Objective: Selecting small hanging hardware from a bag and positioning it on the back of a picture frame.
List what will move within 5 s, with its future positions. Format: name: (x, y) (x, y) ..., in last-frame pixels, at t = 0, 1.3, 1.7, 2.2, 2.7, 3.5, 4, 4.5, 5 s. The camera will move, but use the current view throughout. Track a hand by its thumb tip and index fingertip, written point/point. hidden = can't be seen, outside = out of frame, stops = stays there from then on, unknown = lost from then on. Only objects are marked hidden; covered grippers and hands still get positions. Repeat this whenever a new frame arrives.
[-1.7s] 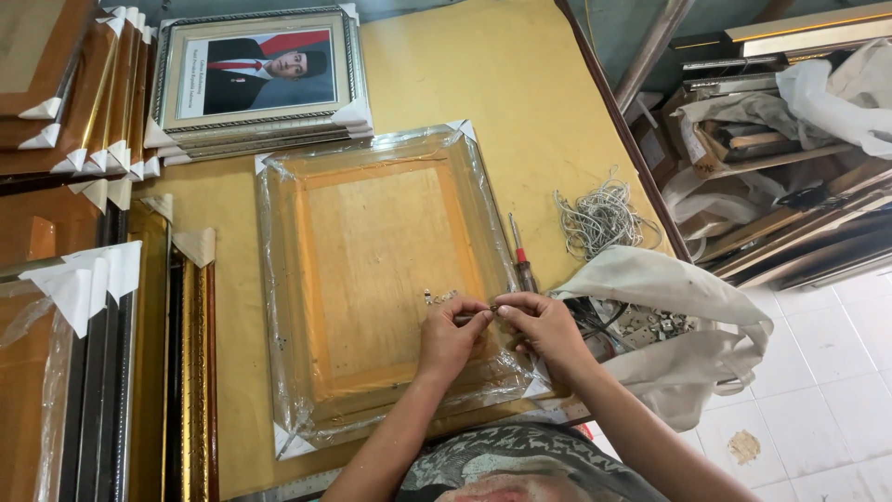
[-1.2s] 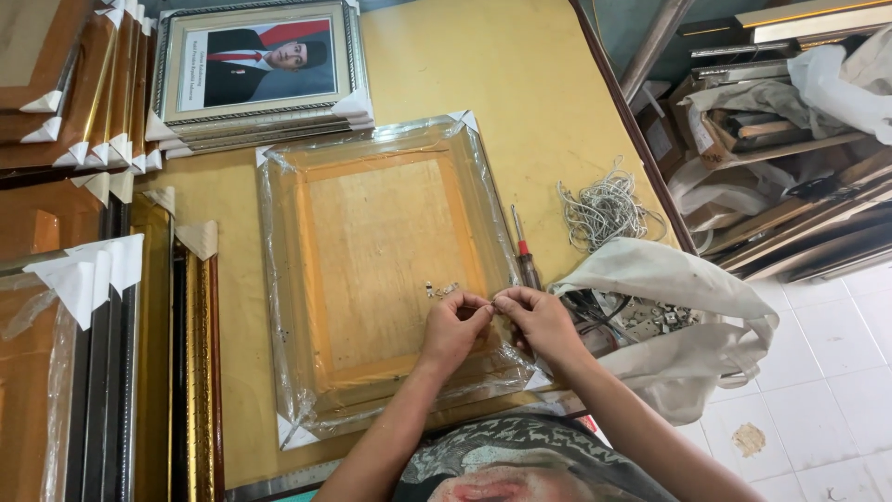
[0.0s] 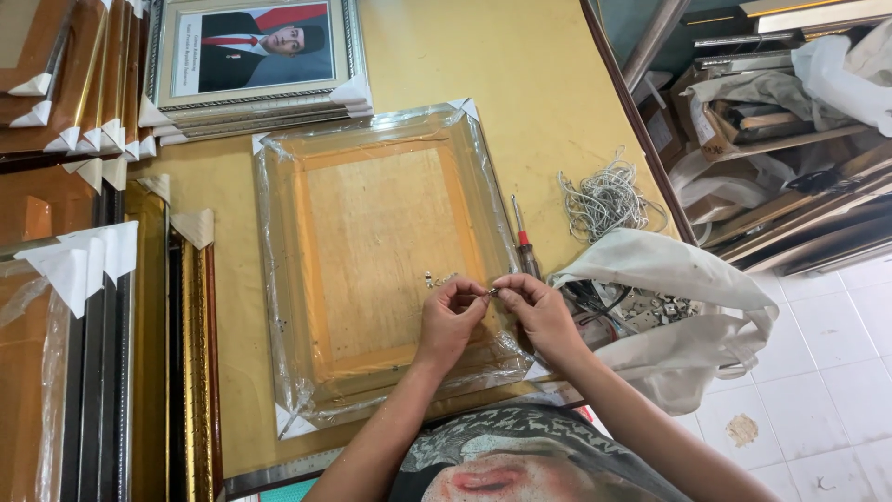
small metal frame hanger: (492, 290) (492, 299) (491, 299) (488, 300) (415, 296) (428, 295) (431, 294) (461, 295) (468, 303)
left hand: (489, 300)/(485, 295) (493, 302)/(493, 292) (495, 307)/(493, 291) (489, 305)/(486, 293) (412, 299)/(409, 295) (426, 299)/(426, 289) (429, 298)/(427, 287) (460, 300)/(455, 279) (465, 308)/(451, 279)
right hand: (502, 295)/(498, 288) (491, 304)/(491, 297) (493, 304)/(493, 293) (495, 302)/(488, 297) (478, 287)/(477, 291) (465, 286)/(464, 282) (449, 290)/(448, 280) (473, 294)/(489, 281) (480, 299)/(506, 288)

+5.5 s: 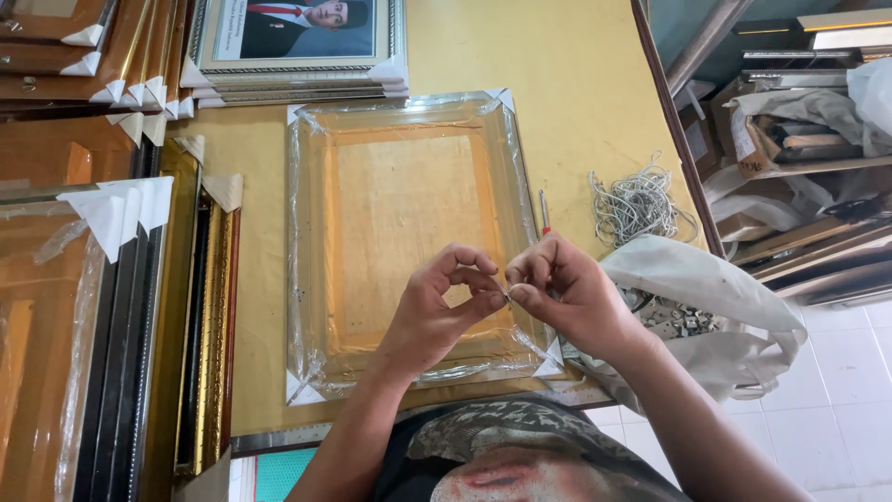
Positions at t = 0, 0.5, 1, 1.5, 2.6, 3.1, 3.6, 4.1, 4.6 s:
small metal frame hanger: (506, 296) (501, 278) (494, 276) (493, 285) (496, 285) (497, 286) (439, 280) (439, 283) (450, 281)
left hand: (510, 302)/(495, 273) (509, 284)/(504, 255) (493, 279)/(496, 279) (497, 291)/(493, 297) (499, 294)/(493, 270) (498, 294)/(497, 288) (447, 289)/(445, 284) (436, 289)/(436, 278) (448, 288)/(447, 278)
right hand: (510, 289)/(539, 283) (509, 285)/(517, 267) (506, 278)/(518, 273) (498, 283)/(487, 270) (503, 288)/(505, 286) (507, 289)/(510, 280) (529, 268)/(527, 252) (464, 287)/(457, 278) (469, 288)/(476, 283)

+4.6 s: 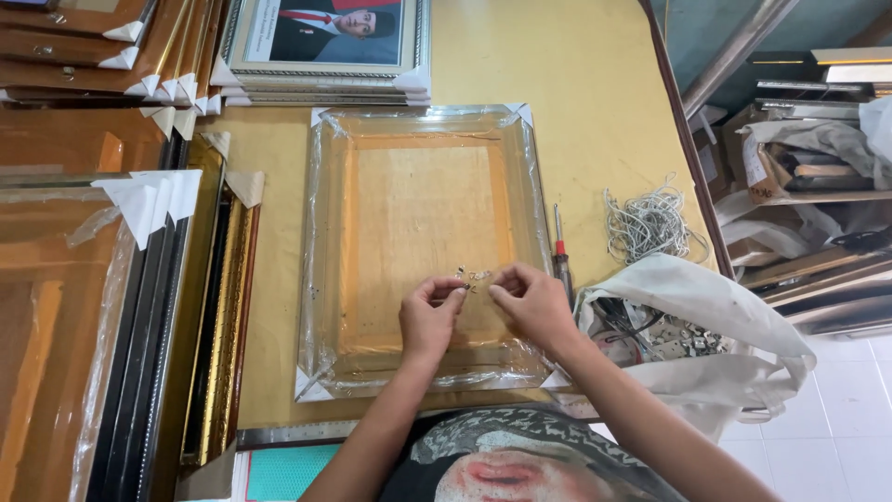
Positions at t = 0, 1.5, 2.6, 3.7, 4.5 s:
small metal frame hanger: (464, 286) (507, 287) stops
left hand: (462, 292)/(462, 283) (502, 291)/(501, 284) (498, 297)/(502, 290) (508, 296)/(502, 296) (506, 300)/(502, 299)
right hand: (483, 294)/(490, 290) (516, 298)/(512, 289) (511, 294)/(507, 285) (511, 298)/(514, 286) (515, 297)/(518, 286)

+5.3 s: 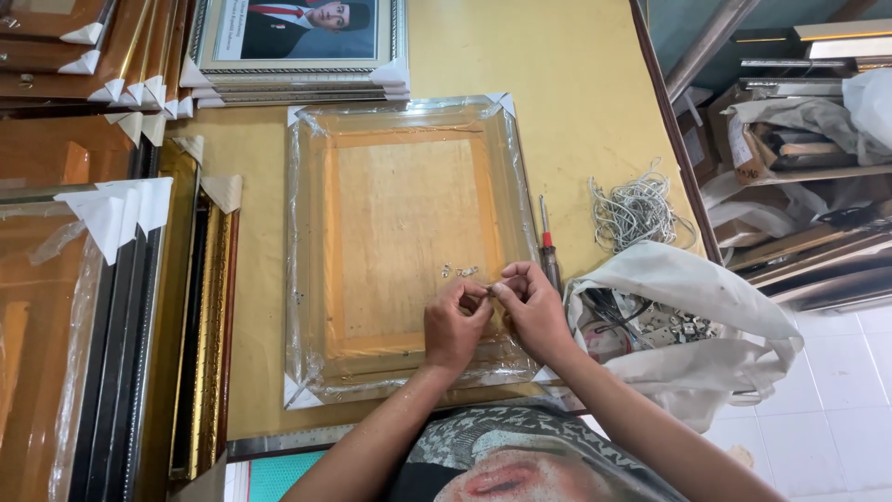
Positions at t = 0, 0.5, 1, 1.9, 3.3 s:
red-collared screwdriver: (546, 244) (546, 244) (546, 244) (546, 244) (590, 263)
small metal frame hanger: (489, 287) (492, 288) (485, 289) (501, 301) (531, 262)
left hand: (489, 298)/(485, 296) (488, 299)/(484, 299) (488, 295)/(481, 288) (502, 307)/(501, 298) (532, 262)/(531, 264)
right hand: (497, 287)/(503, 277) (501, 286)/(505, 274) (488, 297)/(488, 285) (554, 287)/(574, 275) (611, 272)/(601, 263)

